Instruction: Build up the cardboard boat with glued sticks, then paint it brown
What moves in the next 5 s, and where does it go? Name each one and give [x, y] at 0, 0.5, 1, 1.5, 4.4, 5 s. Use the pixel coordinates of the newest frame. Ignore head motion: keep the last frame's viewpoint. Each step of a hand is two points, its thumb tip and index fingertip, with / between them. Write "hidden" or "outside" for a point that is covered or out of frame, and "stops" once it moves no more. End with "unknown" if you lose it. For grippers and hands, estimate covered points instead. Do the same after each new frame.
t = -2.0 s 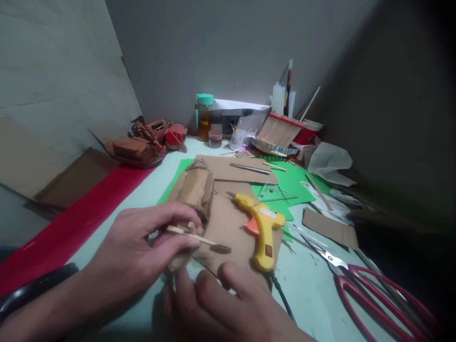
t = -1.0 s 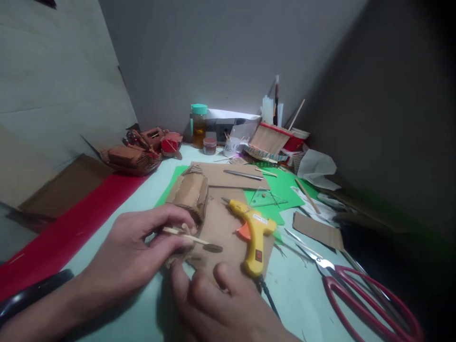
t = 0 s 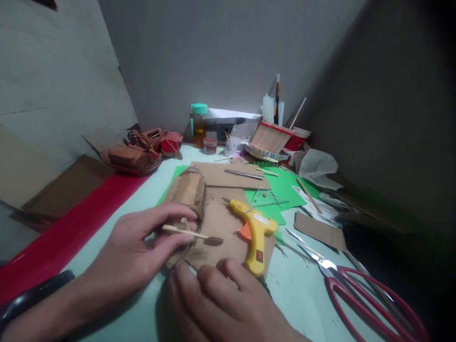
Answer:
yellow hot glue gun: [256, 228] [256, 228] [256, 228] [254, 230] hidden [69, 242]
left hand: [193, 229]/[196, 223] [191, 231]/[195, 219] [163, 215]/[175, 204] [97, 204]/[120, 204] unknown
right hand: [182, 293]/[172, 280] [210, 284]/[189, 268] [252, 253]/[233, 232] [256, 244]/[267, 247] unknown

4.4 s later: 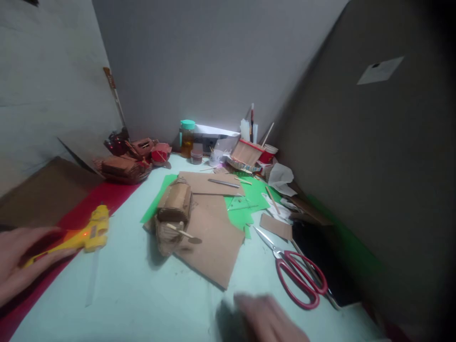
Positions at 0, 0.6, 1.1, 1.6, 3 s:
cardboard boat with stick oar: [173, 212] [173, 212] [173, 214] [176, 216] [205, 212]

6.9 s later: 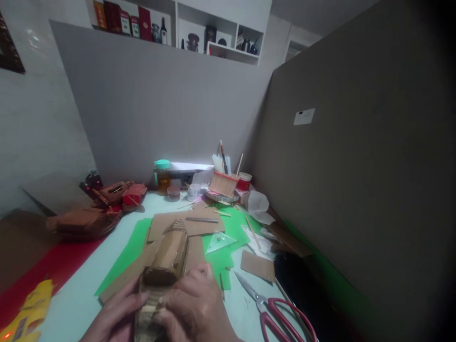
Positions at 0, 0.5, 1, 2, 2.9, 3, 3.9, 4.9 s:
cardboard boat with stick oar: [165, 274] [162, 275] [163, 274] [162, 273] [158, 272] [159, 270] [160, 263] [155, 264]
right hand: [160, 304]/[166, 315] [165, 307]/[158, 324] [161, 309]/[158, 321] [160, 312]/[158, 310] [168, 304]/[166, 279] [173, 301]/[173, 273] [204, 266]/[200, 255] [205, 341]/[196, 321]

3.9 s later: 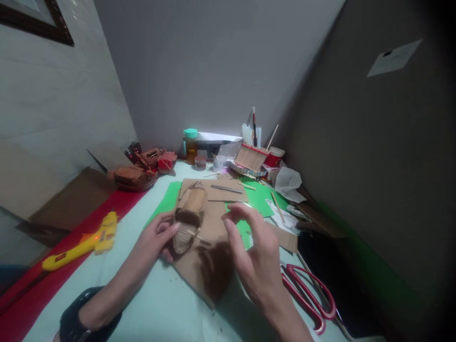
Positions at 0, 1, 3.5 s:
left hand: [183, 223]/[178, 214] [171, 307]/[173, 273] unknown
right hand: [230, 220]/[228, 210] [227, 275]/[220, 261] [254, 263]/[245, 259]

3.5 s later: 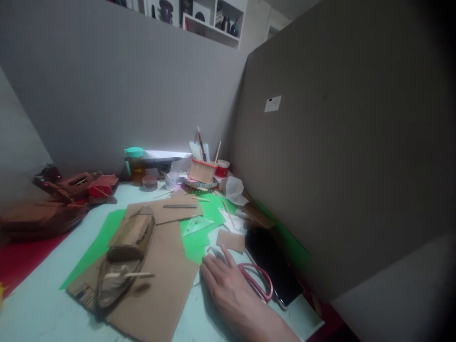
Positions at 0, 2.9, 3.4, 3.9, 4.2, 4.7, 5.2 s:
right hand: [211, 277]/[202, 277] [195, 227]/[196, 218] [198, 228]/[200, 219] [175, 246]/[175, 246] [164, 252]/[165, 248] [169, 255]/[170, 251] [168, 259]/[168, 259]

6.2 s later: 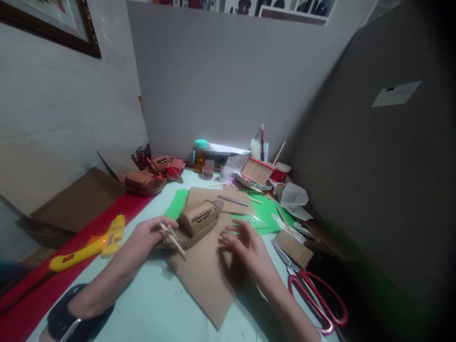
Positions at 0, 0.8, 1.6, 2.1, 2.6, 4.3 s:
cardboard boat with stick oar: [195, 224] [213, 240] [214, 238] [213, 239] [215, 239] [212, 243]
left hand: [173, 229]/[177, 226] [181, 235]/[187, 238] [177, 251]/[187, 247] [178, 259]/[184, 255] [176, 257]/[186, 251] unknown
right hand: [226, 232]/[231, 221] [229, 243]/[224, 224] [233, 241]/[231, 233] [232, 243]/[225, 230] [233, 241]/[227, 228] [231, 246]/[224, 220]

